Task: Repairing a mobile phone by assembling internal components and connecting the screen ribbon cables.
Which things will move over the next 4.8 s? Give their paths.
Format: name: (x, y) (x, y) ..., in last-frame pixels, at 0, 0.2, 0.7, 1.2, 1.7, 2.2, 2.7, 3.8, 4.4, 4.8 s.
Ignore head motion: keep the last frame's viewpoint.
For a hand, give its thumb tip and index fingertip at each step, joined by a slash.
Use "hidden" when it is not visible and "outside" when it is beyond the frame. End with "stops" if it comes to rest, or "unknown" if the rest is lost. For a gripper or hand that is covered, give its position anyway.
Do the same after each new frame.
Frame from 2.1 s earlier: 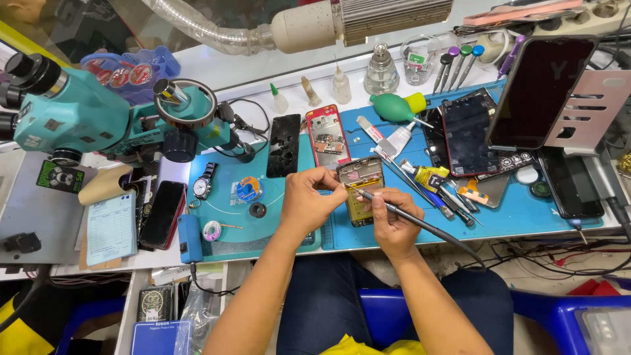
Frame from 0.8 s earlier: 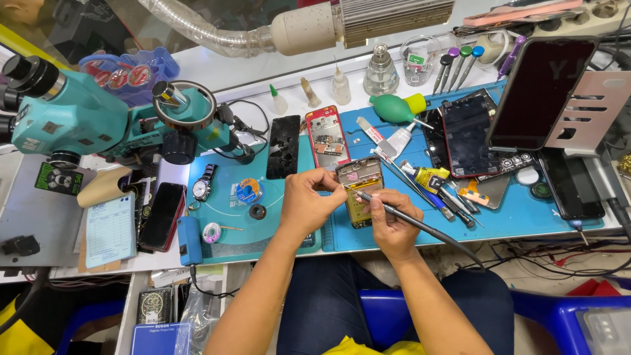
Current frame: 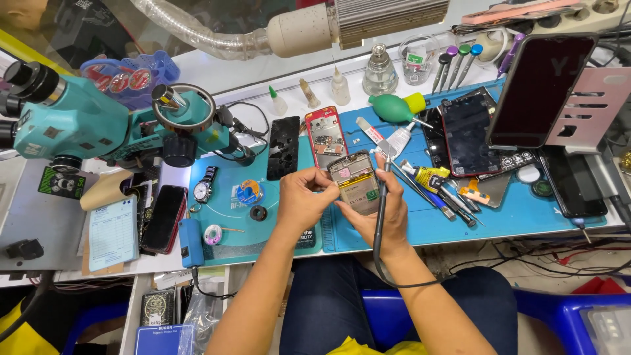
opened phone with exposed battery: (357, 183) (359, 183) (362, 183) (361, 187) (359, 202) (371, 206) stops
soldering iron with black cord: (382, 192) (384, 193) (387, 193) (387, 202) (374, 213) outside outside outside stops
left hand: (335, 187)/(334, 188) (339, 185)/(335, 185) (333, 189)/(333, 186) (325, 209)/(322, 193) (347, 226)/(332, 193) (342, 224)/(330, 195) (344, 223)/(332, 198) (342, 224)/(332, 196) (344, 222)/(332, 195) (346, 220)/(333, 195)
right hand: (334, 201)/(378, 173) (337, 198)/(376, 173) (338, 196)/(380, 171) (351, 205)/(372, 169) (359, 225)/(360, 189) outside outside (568, 198)/(595, 173) (470, 208)/(467, 194) (407, 229)/(402, 220)

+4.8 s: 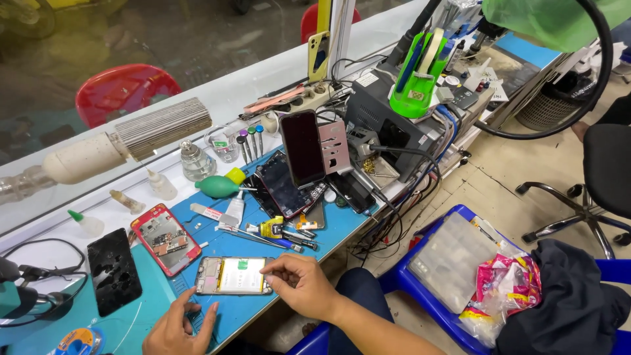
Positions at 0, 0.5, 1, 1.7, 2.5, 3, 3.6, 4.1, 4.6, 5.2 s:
opened phone with exposed battery: (236, 276) (236, 276) (236, 276) (236, 276) (236, 276) (236, 276) (230, 281) (228, 269) (220, 270) (236, 285)
left hand: (217, 303)/(194, 287) (218, 306)/(196, 287) (216, 304)/(197, 290) (216, 307)/(198, 294) (193, 313)/(169, 295) (91, 341)/(82, 333) (171, 316)/(148, 306) (187, 319)/(175, 311) (237, 309)/(233, 306) (251, 315)/(246, 311)
right hand: (269, 277)/(262, 272) (253, 330)/(248, 328) (247, 317)/(243, 310) (343, 282)/(341, 284) (392, 299)/(396, 299) (329, 323)/(337, 329) (247, 305)/(247, 269) (238, 289)/(241, 249) (228, 288)/(240, 248) (281, 267)/(277, 271)

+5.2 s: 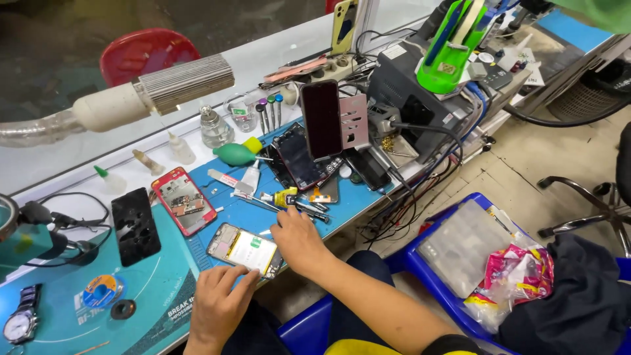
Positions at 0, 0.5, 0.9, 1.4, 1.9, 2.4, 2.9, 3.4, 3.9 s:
opened phone with exposed battery: (245, 250) (245, 250) (247, 248) (247, 251) (256, 245) (254, 241) stops
left hand: (258, 278)/(254, 273) (264, 268)/(261, 265) (276, 270)/(269, 256) (271, 288)/(283, 253) (279, 282)/(280, 228) (285, 271)/(286, 258) (277, 259)/(273, 261) (194, 265)/(191, 262) (217, 274)/(212, 268)
right hand: (290, 237)/(286, 240) (288, 238)/(282, 243) (300, 223)/(301, 224) (316, 224)/(315, 225) (313, 226)/(306, 220) (287, 264)/(287, 263) (288, 254)/(284, 253) (287, 235)/(282, 237) (244, 271)/(238, 269)

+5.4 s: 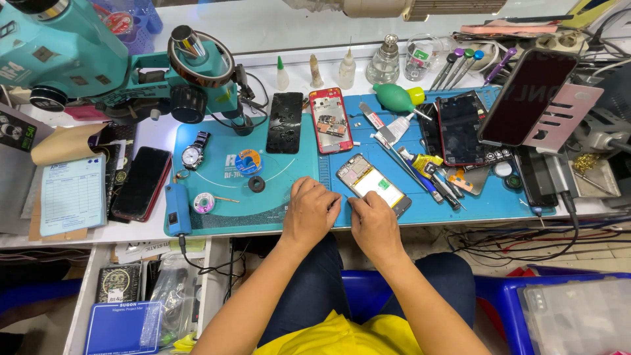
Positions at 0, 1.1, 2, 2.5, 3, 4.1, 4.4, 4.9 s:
left hand: (339, 198)/(339, 197) (338, 195)/(339, 195) (339, 199)/(338, 197) (339, 200)/(337, 199) (340, 208)/(335, 212) (344, 210)/(339, 216) (339, 213)/(333, 217) (342, 206)/(339, 212)
right hand: (357, 205)/(352, 202) (357, 208)/(351, 201) (346, 191)/(345, 188) (349, 192)/(345, 189) (370, 196)/(369, 193) (358, 217)/(354, 212) stops

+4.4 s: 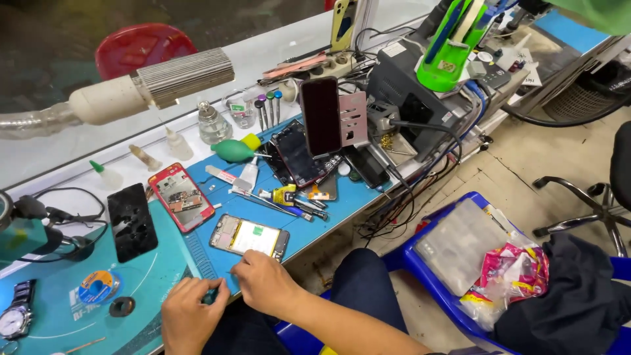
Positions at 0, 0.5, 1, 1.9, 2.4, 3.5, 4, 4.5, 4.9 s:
small brownish flux bottle: (146, 158) (146, 158) (146, 158) (146, 158) (146, 158) (146, 158) (146, 158) (146, 158) (110, 155)
left hand: (223, 283)/(219, 290) (219, 276)/(218, 284) (221, 282)/(217, 288) (221, 287)/(218, 292) (219, 284)/(217, 289) (217, 287)/(215, 294) (198, 268)/(198, 269) (187, 266)/(190, 271) (192, 264)/(193, 269)
right hand: (240, 276)/(235, 273) (245, 274)/(236, 270) (236, 272)/(230, 272) (236, 273)/(231, 273) (245, 259)/(238, 261) (237, 272)/(232, 272) (270, 222)/(263, 220) (128, 154)/(150, 162) (101, 165)/(102, 161)

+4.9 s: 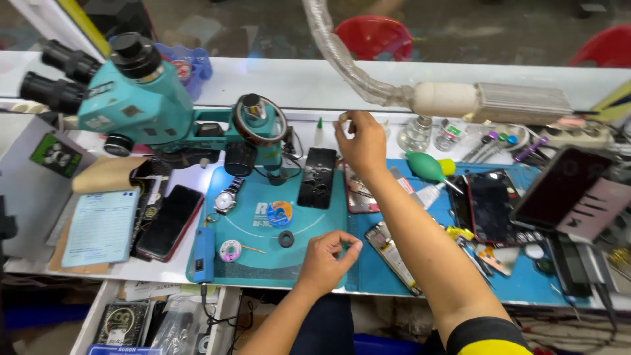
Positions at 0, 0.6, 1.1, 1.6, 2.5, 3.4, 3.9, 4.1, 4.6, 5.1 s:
small brownish flux bottle: (346, 120) (388, 275) (392, 275) (390, 275) (394, 273) (357, 138) (348, 132) (349, 131) (354, 136) (354, 136)
left hand: (360, 244)/(356, 248) (356, 254)/(356, 258) (364, 265)/(362, 265) (364, 263)/(363, 263) (364, 263)/(362, 262) (350, 253)/(351, 255) (349, 255)/(350, 256) (350, 254)/(352, 254) (357, 259)/(355, 258) (301, 260)/(300, 258)
right hand: (338, 125)/(342, 123) (375, 271)/(383, 262) (378, 266)/(385, 261) (376, 268)/(383, 261) (377, 268)/(386, 261) (359, 142)/(354, 141) (349, 135)/(352, 139) (347, 128)/(354, 138) (404, 186)/(398, 177) (318, 249)/(334, 242)

